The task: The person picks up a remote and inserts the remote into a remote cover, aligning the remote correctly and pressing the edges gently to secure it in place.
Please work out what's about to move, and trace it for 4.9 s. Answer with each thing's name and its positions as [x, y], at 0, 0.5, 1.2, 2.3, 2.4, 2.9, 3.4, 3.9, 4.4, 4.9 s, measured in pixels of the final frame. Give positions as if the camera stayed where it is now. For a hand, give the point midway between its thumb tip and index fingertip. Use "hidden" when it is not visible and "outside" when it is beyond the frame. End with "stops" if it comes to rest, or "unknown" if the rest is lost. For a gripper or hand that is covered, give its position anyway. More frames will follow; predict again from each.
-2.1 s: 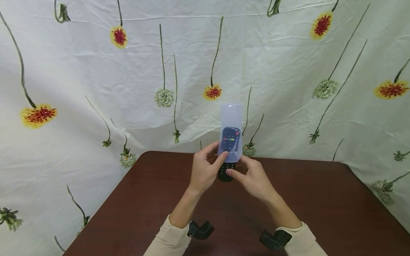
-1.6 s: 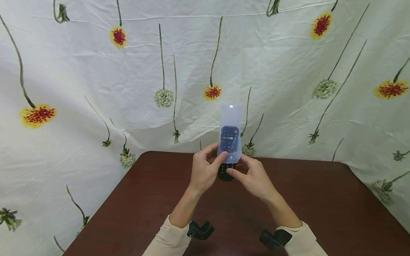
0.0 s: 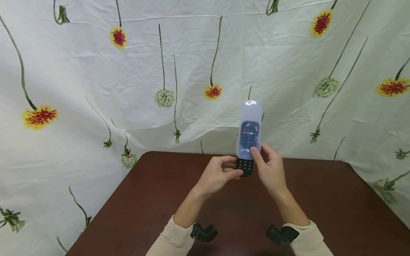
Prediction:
black remote control: [247, 149] [244, 147] [243, 150] [227, 152] [229, 152] [230, 151] [230, 149] [236, 156] [245, 152] [245, 150]
translucent silicone remote cover: [250, 130] [248, 131] [245, 134] [227, 137] [230, 138] [231, 137] [230, 137] [238, 145] [247, 140] [247, 139]
left hand: [236, 167] [233, 165] [224, 154] [216, 148] [217, 149] [220, 149] [220, 150] [227, 157] [232, 167] [233, 168]
right hand: [242, 145] [237, 147] [236, 150] [217, 169] [218, 169] [218, 167] [219, 166] [231, 153] [239, 149] [238, 148]

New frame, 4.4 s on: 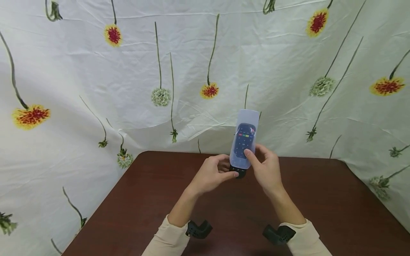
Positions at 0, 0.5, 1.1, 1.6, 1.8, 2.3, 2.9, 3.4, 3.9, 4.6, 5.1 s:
black remote control: [242, 151] [242, 150] [240, 148] [241, 149] [238, 150] [230, 156] [225, 152] [226, 152] [230, 148] [228, 148] [237, 145]
translucent silicone remote cover: [245, 139] [244, 138] [242, 139] [244, 140] [240, 141] [230, 148] [225, 143] [226, 142] [230, 140] [229, 142] [238, 139]
left hand: [230, 166] [231, 167] [230, 166] [229, 164] [223, 154] [219, 152] [213, 147] [216, 148] [221, 149] [219, 150] [226, 156]
right hand: [236, 148] [235, 147] [233, 147] [233, 148] [230, 150] [223, 155] [216, 166] [216, 167] [218, 163] [222, 155] [231, 151]

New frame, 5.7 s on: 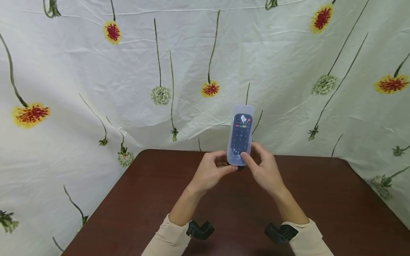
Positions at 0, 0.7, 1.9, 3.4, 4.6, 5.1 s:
black remote control: [240, 142] [238, 141] [225, 150] [222, 144] [224, 144] [232, 149]
translucent silicone remote cover: [240, 136] [239, 137] [226, 147] [222, 143] [224, 144] [232, 149]
left hand: [229, 162] [226, 161] [215, 147] [211, 143] [213, 145] [221, 150]
right hand: [233, 148] [229, 150] [219, 159] [213, 172] [215, 169] [227, 153]

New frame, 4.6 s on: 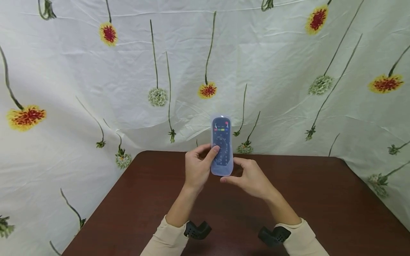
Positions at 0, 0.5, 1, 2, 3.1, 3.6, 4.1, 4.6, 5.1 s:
black remote control: [222, 145] [229, 149] [241, 143] [240, 140] [237, 143] [224, 149] [220, 145] [221, 143] [223, 143]
translucent silicone remote cover: [222, 145] [229, 150] [241, 144] [240, 141] [237, 145] [224, 150] [220, 147] stops
left hand: [211, 146] [219, 150] [233, 167] [231, 166] [221, 154] [214, 148] [209, 145] [211, 145] [213, 146]
right hand: [212, 170] [224, 154] [235, 147] [233, 147] [229, 150] [216, 161] [212, 172] [211, 169] [211, 168]

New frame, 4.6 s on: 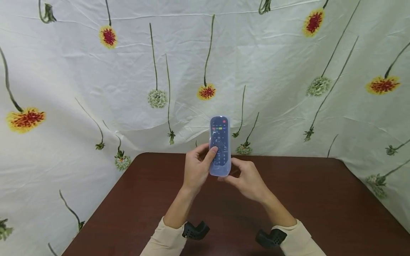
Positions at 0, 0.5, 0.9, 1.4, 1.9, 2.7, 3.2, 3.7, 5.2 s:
black remote control: [220, 144] [222, 144] [221, 145] [224, 148] [229, 153] [230, 155] [229, 155] stops
translucent silicone remote cover: [220, 146] [222, 147] [221, 148] [224, 152] [229, 157] [231, 159] [229, 158] stops
left hand: [210, 146] [211, 147] [211, 148] [214, 152] [215, 154] [218, 159] [216, 158] stops
right hand: [210, 170] [210, 168] [214, 168] [222, 157] [224, 158] [226, 159] [228, 153] [228, 155] [222, 159]

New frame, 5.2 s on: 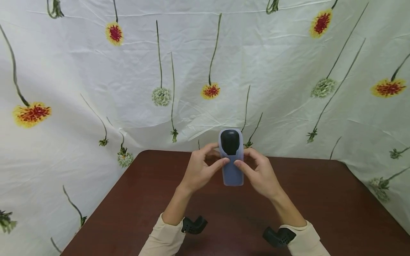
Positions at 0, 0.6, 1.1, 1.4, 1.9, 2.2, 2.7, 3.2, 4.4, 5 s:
black remote control: [232, 156] [236, 160] [233, 163] [233, 162] [232, 162] [229, 166] [225, 171] [227, 168] [228, 166] [227, 164]
translucent silicone remote cover: [232, 159] [236, 162] [234, 165] [233, 165] [233, 165] [230, 170] [228, 176] [229, 173] [230, 169] [228, 164]
left hand: [219, 154] [223, 155] [220, 150] [219, 154] [217, 159] [210, 163] [211, 166] [209, 159] [207, 159] [206, 154]
right hand: [227, 158] [229, 154] [226, 156] [226, 155] [226, 155] [221, 160] [218, 166] stops

